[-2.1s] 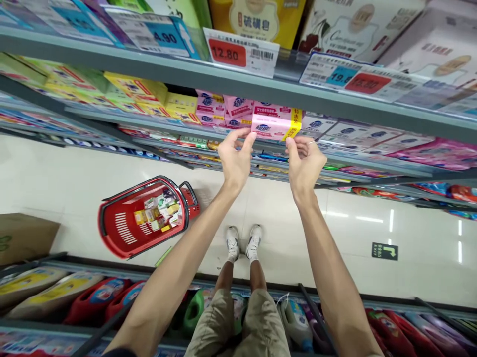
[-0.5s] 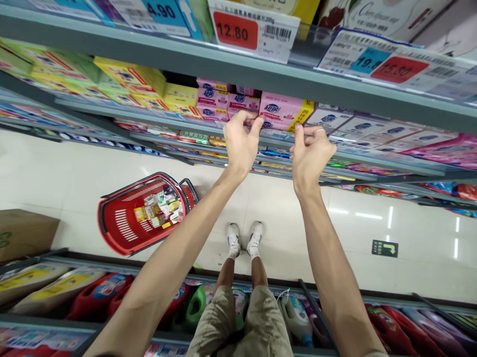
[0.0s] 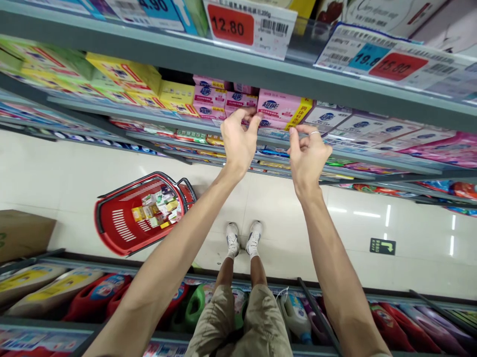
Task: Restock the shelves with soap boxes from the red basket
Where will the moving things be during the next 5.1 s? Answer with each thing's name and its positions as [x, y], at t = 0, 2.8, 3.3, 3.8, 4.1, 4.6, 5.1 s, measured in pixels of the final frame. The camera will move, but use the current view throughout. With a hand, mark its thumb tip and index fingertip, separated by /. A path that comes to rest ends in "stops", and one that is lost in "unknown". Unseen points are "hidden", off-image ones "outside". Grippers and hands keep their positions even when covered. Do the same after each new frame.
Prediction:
small pink soap box: hidden hidden hidden [246, 213] [233, 215] [230, 170] [233, 103]
right hand: [294, 129]/[292, 128] [229, 257]/[223, 243] [234, 258]/[236, 237] [259, 228]/[259, 210] [243, 231]/[247, 214] [237, 186]/[242, 172] [241, 123]/[240, 114]

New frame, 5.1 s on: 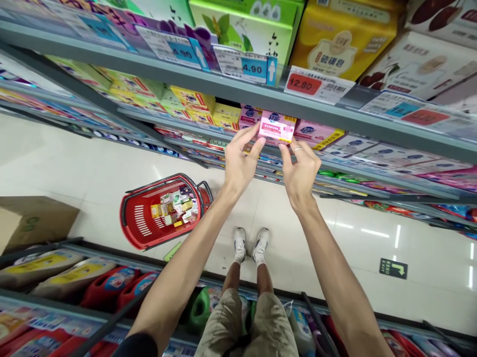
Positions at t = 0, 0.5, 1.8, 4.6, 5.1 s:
left hand: [270, 136]/[270, 125] [272, 125]/[269, 122] [292, 151]/[294, 143] unknown
right hand: [284, 144]/[281, 136] [291, 133]/[288, 135] [314, 154]/[317, 152] [293, 167]/[291, 155] [294, 167]/[292, 156]

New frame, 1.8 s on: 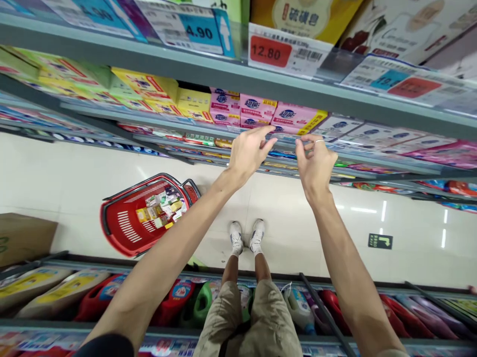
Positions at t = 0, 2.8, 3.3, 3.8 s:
right hand: [298, 141]/[301, 139] [276, 157]/[273, 144] [277, 158]/[274, 145] [282, 155]/[281, 139]

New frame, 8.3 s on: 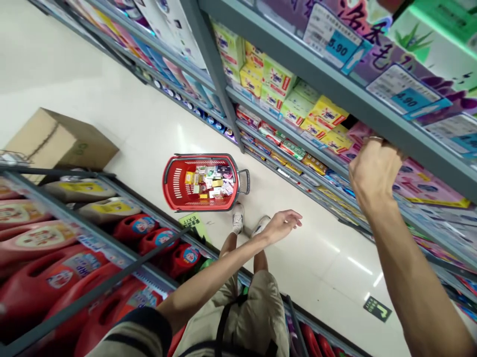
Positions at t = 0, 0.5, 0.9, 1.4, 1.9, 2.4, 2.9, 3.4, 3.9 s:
left hand: [296, 221]/[302, 221] [300, 218]/[307, 219] [298, 221]/[304, 221] [348, 165]/[348, 154] [382, 140]/[374, 147] [396, 145]/[382, 149] [385, 145]/[382, 148] [381, 145]/[377, 148] [349, 171]/[354, 165]
right hand: [365, 149]/[369, 140] [367, 154]/[371, 147] [368, 158]/[373, 154] [351, 193]/[361, 173] [384, 161]/[373, 163] [391, 163]/[377, 165] [389, 163]/[376, 168] [393, 163]/[381, 163] [368, 184]/[371, 178]

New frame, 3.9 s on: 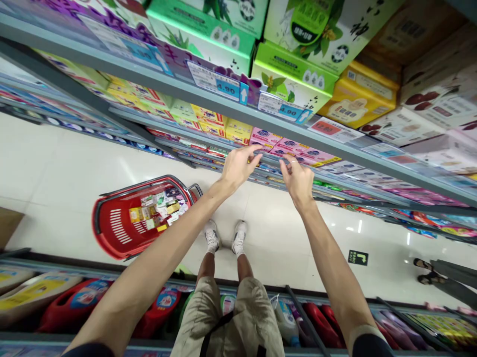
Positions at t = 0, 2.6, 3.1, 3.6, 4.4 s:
left hand: [260, 156]/[263, 150] [262, 142]/[251, 137] unknown
right hand: [281, 162]/[284, 156] [271, 174]/[277, 157] [271, 173]/[278, 157] [271, 172]/[277, 155] [276, 142]/[277, 143]

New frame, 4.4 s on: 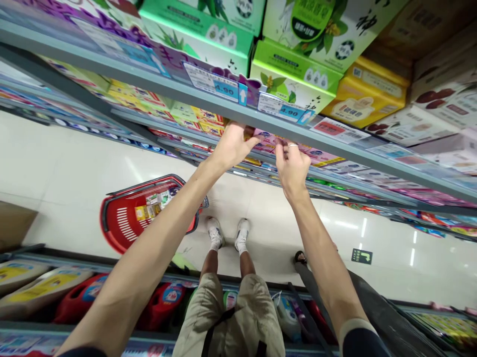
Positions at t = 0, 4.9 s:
left hand: [263, 135]/[257, 134] outside

